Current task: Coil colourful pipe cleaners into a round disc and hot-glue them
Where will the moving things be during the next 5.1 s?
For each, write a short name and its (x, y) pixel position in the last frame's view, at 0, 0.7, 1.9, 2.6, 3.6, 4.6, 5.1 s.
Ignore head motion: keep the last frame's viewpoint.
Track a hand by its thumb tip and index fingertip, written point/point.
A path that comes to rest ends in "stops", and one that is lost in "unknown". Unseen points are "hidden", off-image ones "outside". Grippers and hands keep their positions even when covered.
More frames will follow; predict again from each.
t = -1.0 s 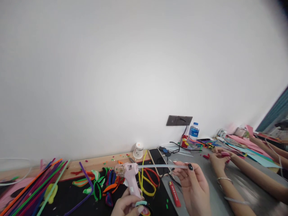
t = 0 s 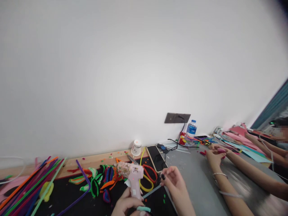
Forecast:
pink hot glue gun: (134, 175) (129, 172) (132, 173) (133, 175) (135, 176) (136, 181) (136, 182)
translucent glue stick: (153, 191) (185, 171) (170, 175) (167, 177) (168, 174) (162, 164) (162, 164)
multicoloured coiled pipe cleaner disc: (144, 212) (142, 209) (142, 212) (144, 215) outside (106, 194) (106, 195)
left hand: (145, 212)/(146, 212) (140, 205)/(143, 203) (142, 212)/(145, 211) (144, 215)/outside outside (107, 185)/(109, 185) (107, 186)/(109, 186)
right hand: (165, 175)/(169, 176) (180, 175)/(179, 173) (177, 176)/(178, 177) (172, 178)/(174, 182) (129, 187)/(128, 177) (132, 190)/(134, 187) (131, 190)/(134, 185)

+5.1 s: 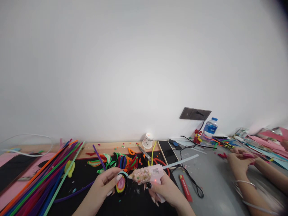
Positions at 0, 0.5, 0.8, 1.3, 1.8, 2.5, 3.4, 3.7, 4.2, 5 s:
multicoloured coiled pipe cleaner disc: (121, 183) (121, 184) (121, 184) (120, 183) (120, 182) (120, 180) (120, 178) stops

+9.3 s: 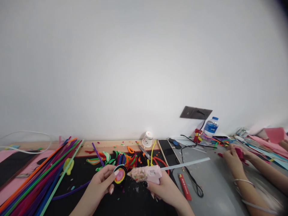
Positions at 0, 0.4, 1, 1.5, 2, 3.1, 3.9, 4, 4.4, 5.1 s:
multicoloured coiled pipe cleaner disc: (120, 175) (120, 175) (120, 176) (120, 177) (120, 178) (121, 181) (122, 182) (122, 182) (122, 182) (120, 180)
left hand: (120, 171)/(118, 172) (121, 171)/(119, 172) (120, 171)/(119, 173) (122, 173)/(120, 174) (121, 173)/(120, 174) (123, 176)/(120, 178) (122, 175)/(122, 178) (123, 175)/(122, 178) (123, 176)/(122, 179) (121, 174)/(120, 175)

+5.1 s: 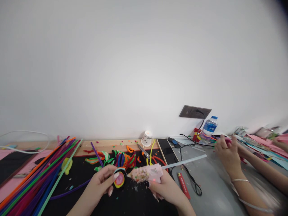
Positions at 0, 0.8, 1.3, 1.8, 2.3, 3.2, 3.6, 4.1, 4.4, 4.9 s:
pink hot glue gun: (150, 174) (148, 176) (147, 178) (146, 178) (149, 174) (150, 173) (150, 173) (150, 172) (164, 163) (183, 151)
translucent glue stick: (183, 162) (181, 161) (179, 160) (179, 161) (182, 161) (184, 163) (184, 163) (185, 163) (173, 162) (160, 162)
left hand: (120, 173)/(119, 174) (119, 172)/(118, 172) (119, 171)/(118, 171) (119, 171)/(117, 171) (119, 171)/(118, 172) (122, 175)/(121, 179) (123, 177)/(122, 181) (123, 177)/(122, 181) (123, 176)/(122, 179) (122, 178)/(121, 178)
right hand: (147, 184)/(145, 175) (147, 188)/(147, 179) (146, 189)/(145, 180) (146, 190)/(142, 181) (147, 185)/(145, 177) (147, 183)/(146, 173) (147, 184)/(144, 175) (148, 181)/(145, 172) unknown

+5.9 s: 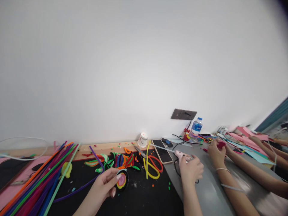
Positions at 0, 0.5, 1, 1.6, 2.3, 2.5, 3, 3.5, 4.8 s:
multicoloured coiled pipe cleaner disc: (122, 179) (119, 174) (119, 174) (118, 175) (118, 172) (120, 172) (120, 171) (119, 173) (118, 175)
yellow pipe cleaner: (148, 165) (147, 164) (147, 166) (141, 170) (145, 166) (150, 158) (149, 169) (151, 177) (153, 163)
left hand: (123, 175)/(122, 176) (118, 170)/(117, 167) (118, 170)/(118, 168) (118, 169)/(119, 166) (118, 168)/(118, 167) (119, 169)/(117, 168) (121, 170)/(116, 165) (119, 169)/(114, 166) (119, 169)/(114, 166)
right hand: (187, 157)/(194, 157) (148, 147)/(146, 148) (149, 157)/(147, 152) (147, 159)/(142, 154) (147, 158)/(145, 157) (160, 148)/(161, 147) (140, 160)/(141, 163) (137, 160)/(139, 164) (130, 174)/(126, 177)

